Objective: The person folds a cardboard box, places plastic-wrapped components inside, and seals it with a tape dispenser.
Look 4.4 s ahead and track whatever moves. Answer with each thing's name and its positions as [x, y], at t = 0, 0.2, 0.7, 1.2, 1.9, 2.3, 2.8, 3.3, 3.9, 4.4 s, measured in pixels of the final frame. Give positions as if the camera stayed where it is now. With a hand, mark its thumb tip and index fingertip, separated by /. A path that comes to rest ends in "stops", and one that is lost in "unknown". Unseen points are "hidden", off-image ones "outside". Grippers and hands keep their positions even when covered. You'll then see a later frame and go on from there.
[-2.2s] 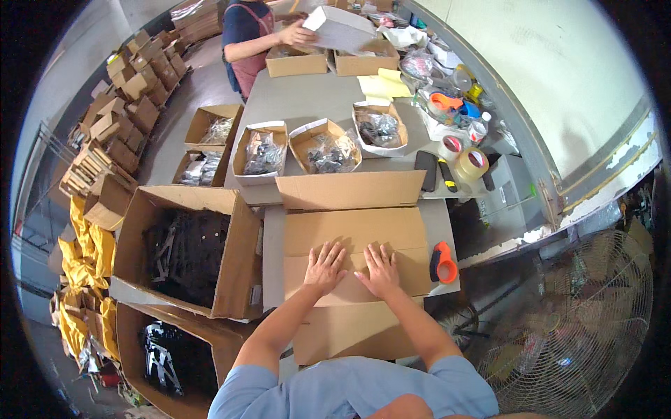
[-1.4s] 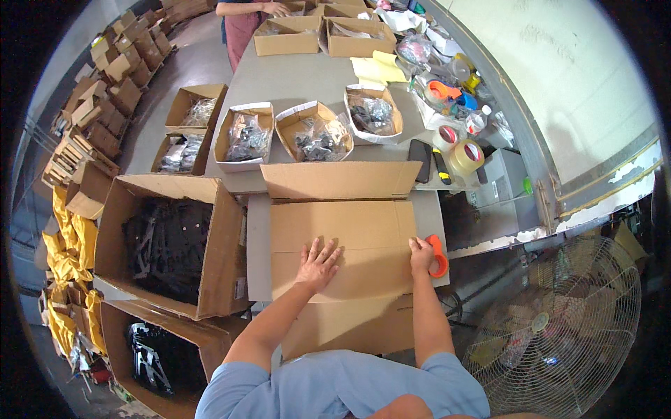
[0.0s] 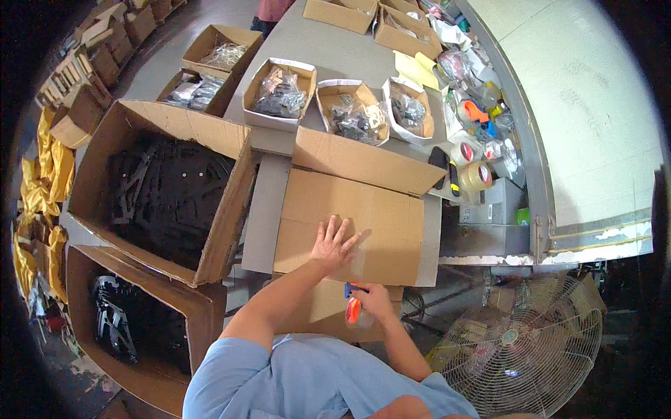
brown cardboard box: [350, 227] [351, 229] [339, 226] [325, 247] [332, 265] [339, 255] [334, 264] [338, 260] [342, 258] [344, 260]
orange and blue tape dispenser: [354, 305] [378, 303] [361, 300] [361, 300] [361, 300] [353, 281] [302, 241] [302, 250] [323, 255] [384, 270]
left hand: [352, 255]/[356, 230] [364, 280]/[368, 250] [356, 279]/[361, 258] [301, 299]/[279, 284] [287, 273]/[279, 269] [300, 240]/[293, 242] [277, 224]/[288, 225] [288, 229]/[293, 232] [284, 233]/[278, 234] [287, 250]/[283, 257]
right hand: [354, 292]/[352, 289] [382, 288]/[378, 281] [345, 200]/[360, 182] [332, 189]/[334, 189] [300, 211]/[305, 196] [337, 308]/[347, 290] [319, 255]/[312, 234] [322, 262]/[308, 240] [343, 263]/[326, 244] [389, 279]/[384, 253]

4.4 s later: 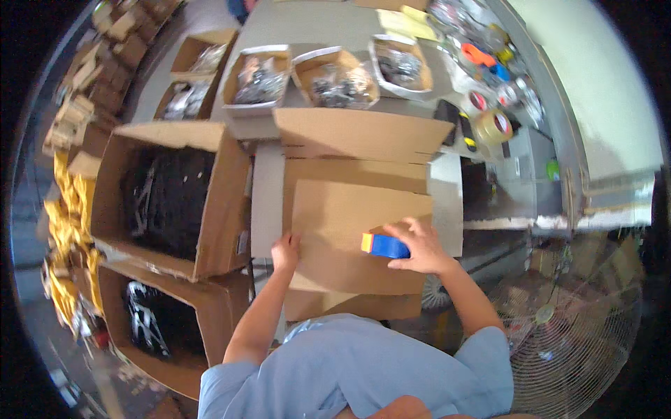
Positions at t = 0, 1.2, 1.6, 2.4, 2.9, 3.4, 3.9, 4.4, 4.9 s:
brown cardboard box: [359, 237] [306, 256] [297, 264] [295, 263] [304, 256] [345, 239] [197, 270] [195, 336] [255, 353]
orange and blue tape dispenser: [386, 246] [444, 251] [444, 251] [424, 255] [452, 219] [443, 227] stops
left hand: [297, 234]/[296, 241] [385, 200]/[373, 196] [380, 243]/[384, 238] [377, 270]/[384, 264] [387, 274]/[385, 251] [281, 274]/[279, 262] outside outside outside
right hand: [400, 255]/[391, 227] [400, 268]/[407, 270] [399, 271]/[404, 269] [408, 255]/[417, 253] [436, 233]/[448, 224] [393, 258]/[388, 248] [168, 353]/[165, 346] [164, 383]/[161, 373] [210, 367]/[201, 352]

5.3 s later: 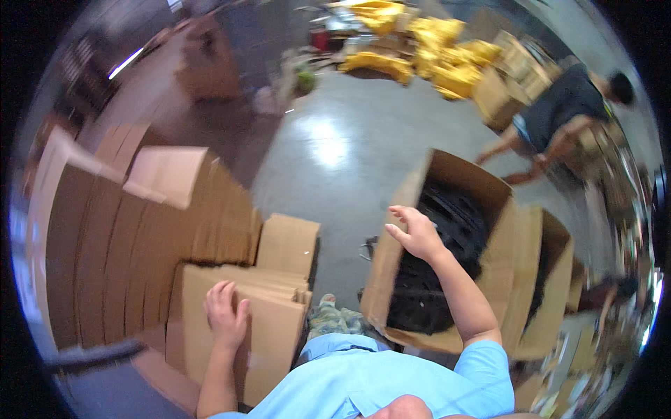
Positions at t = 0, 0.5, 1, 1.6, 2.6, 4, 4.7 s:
brown cardboard box: [471, 395] [471, 395] [460, 402] [455, 400] [450, 398] stops
black fan-shaped plastic part: hidden [449, 224] [451, 217] [548, 289] [475, 405] [484, 411] [484, 411]
white cardboard tray: [531, 415] [531, 415] [531, 415] [531, 415] [528, 413] outside outside
bunch of plastic-wrapped components: [531, 414] [531, 414] [531, 414] [531, 414] [528, 412] [487, 411] [500, 416]
left hand: [246, 303]/[232, 285] [434, 267]/[436, 253] [432, 237]/[434, 229] [525, 305]/[534, 285] [451, 414]/[456, 413] outside/[477, 414] [539, 341]/[542, 333]
right hand: [389, 227]/[393, 209] [471, 409]/[473, 407] outside outside [514, 418]/[512, 418] outside outside

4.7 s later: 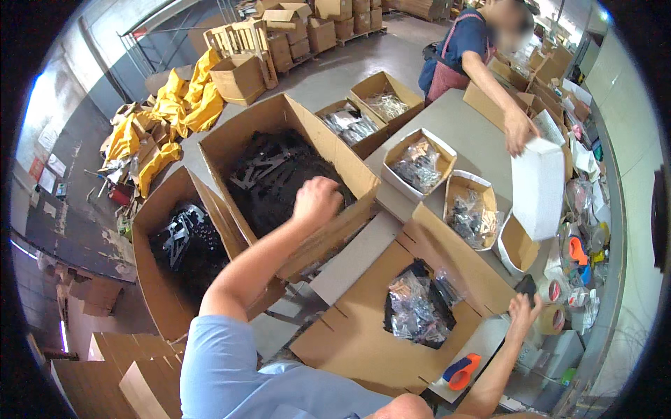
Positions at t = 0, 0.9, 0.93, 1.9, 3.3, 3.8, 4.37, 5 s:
brown cardboard box: [383, 314] [383, 314] [383, 314] [382, 330] [407, 311] [412, 312] [415, 313] [408, 310]
orange and blue tape dispenser: [461, 372] [461, 372] [461, 372] [461, 372] [464, 369] [451, 295] [375, 374] [412, 363]
black fan-shaped plastic part: [304, 183] [348, 198] [359, 212] [416, 318] hidden hidden hidden hidden
left hand: [340, 197]/[335, 187] [314, 212]/[317, 194] [324, 229]/[331, 211] [317, 385]/[353, 383] [402, 328]/[419, 315] [402, 325]/[416, 313] [401, 345]/[420, 323] [392, 359]/[410, 349]
right hand: [525, 297]/[533, 293] [399, 350]/[409, 340] [399, 349]/[408, 339] [477, 273]/[499, 255] [447, 366]/[457, 363] [453, 293]/[463, 285] [390, 368]/[392, 364] [443, 281]/[455, 282]

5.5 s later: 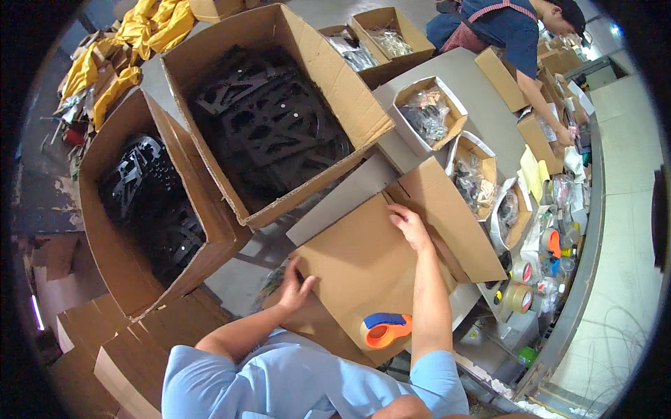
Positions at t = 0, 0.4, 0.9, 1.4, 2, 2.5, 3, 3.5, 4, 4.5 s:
brown cardboard box: [369, 274] [378, 274] [386, 286] [386, 286] [386, 288] [381, 286] [361, 278] [328, 270] [314, 262] [290, 259]
orange and blue tape dispenser: [387, 329] [387, 329] [392, 324] [367, 249] [382, 277] [375, 267] [408, 319] [410, 316] [410, 316] [386, 330]
left hand: [313, 277]/[300, 259] [322, 267]/[310, 265] [354, 242]/[351, 237] [343, 215]/[352, 225] [352, 230]/[353, 231] [354, 232]/[348, 232] [342, 246]/[335, 246] [424, 270]/[433, 258] [425, 274]/[417, 265] [377, 312]/[380, 310]
right hand: [391, 217]/[391, 211] [377, 212]/[386, 209] [365, 325]/[381, 317] [365, 272]/[378, 252] [384, 292]/[388, 268] [380, 284]/[380, 257] [413, 335]/[428, 312] [387, 338]/[406, 338] [392, 332]/[394, 337] [401, 343]/[407, 340]

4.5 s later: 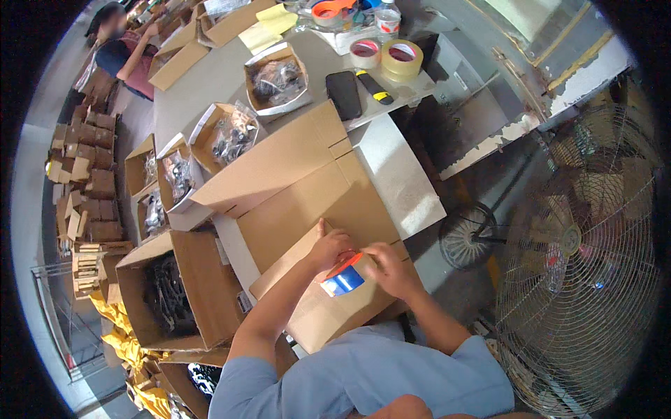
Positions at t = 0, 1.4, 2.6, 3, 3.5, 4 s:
brown cardboard box: [322, 288] [334, 274] [265, 417] [319, 395] stops
orange and blue tape dispenser: [343, 275] outside stops
black fan-shaped plastic part: hidden hidden hidden hidden outside [263, 362]
left hand: [349, 257]/[351, 252] [292, 302]/[267, 305] outside outside outside [268, 371]/[263, 370]
right hand: [365, 265]/[369, 254] [376, 237]/[382, 219] outside [294, 412]/[282, 401] outside [313, 292]/[319, 275]

